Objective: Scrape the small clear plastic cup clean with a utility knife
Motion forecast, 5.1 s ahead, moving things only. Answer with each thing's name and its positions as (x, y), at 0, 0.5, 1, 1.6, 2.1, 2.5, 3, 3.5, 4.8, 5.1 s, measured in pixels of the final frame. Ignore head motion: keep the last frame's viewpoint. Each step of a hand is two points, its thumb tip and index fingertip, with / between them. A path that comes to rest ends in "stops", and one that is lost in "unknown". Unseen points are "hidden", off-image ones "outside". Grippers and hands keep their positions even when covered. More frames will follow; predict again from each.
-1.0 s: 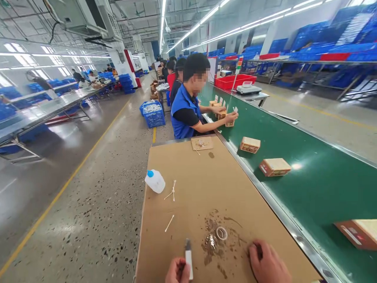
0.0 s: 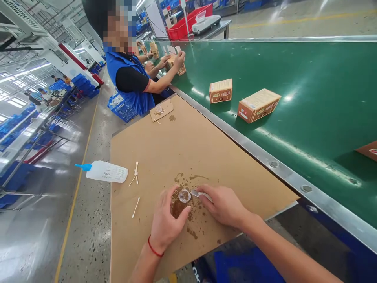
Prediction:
white-handled utility knife: (201, 195) (195, 193) (195, 193) (202, 189) (202, 189) (201, 187) stops
left hand: (186, 206)/(177, 186) (187, 199)/(185, 184) (187, 201)/(184, 182) (187, 196)/(186, 183) (187, 197)/(188, 183) (185, 196)/(188, 195) stops
right hand: (202, 195)/(197, 192) (201, 193)/(198, 192) (201, 193)/(198, 194) (203, 190)/(198, 186) (203, 190)/(198, 185) (203, 189)/(198, 184) stops

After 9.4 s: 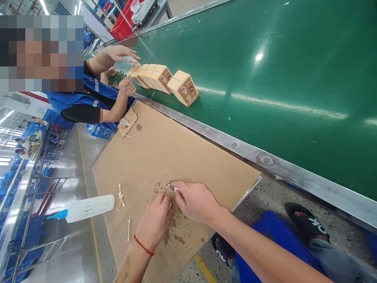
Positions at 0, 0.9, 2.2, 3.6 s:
small clear plastic cup: (170, 205) (165, 207) (173, 215) (174, 215)
white-handled utility knife: (176, 189) (176, 189) (190, 187) (190, 187)
left hand: (164, 208)/(168, 210) (166, 211)/(170, 201) outside outside
right hand: (178, 192)/(173, 186) (178, 192)/(173, 186) (181, 225)/(182, 212) (172, 222)/(185, 208)

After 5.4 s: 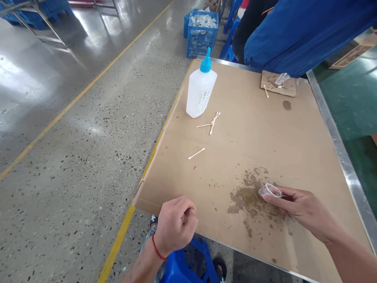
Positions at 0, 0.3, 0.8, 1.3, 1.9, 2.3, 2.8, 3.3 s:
small clear plastic cup: (270, 192) (271, 197) (273, 200) (284, 197) (284, 196) (260, 175) (240, 162) (240, 165)
right hand: (263, 192)/(263, 193) (264, 199)/(264, 196) (266, 199)/(268, 199) (273, 195)/(274, 194) (273, 196)/(278, 195) (251, 175)/(257, 177) (236, 163)/(240, 164) (236, 167)/(242, 175)

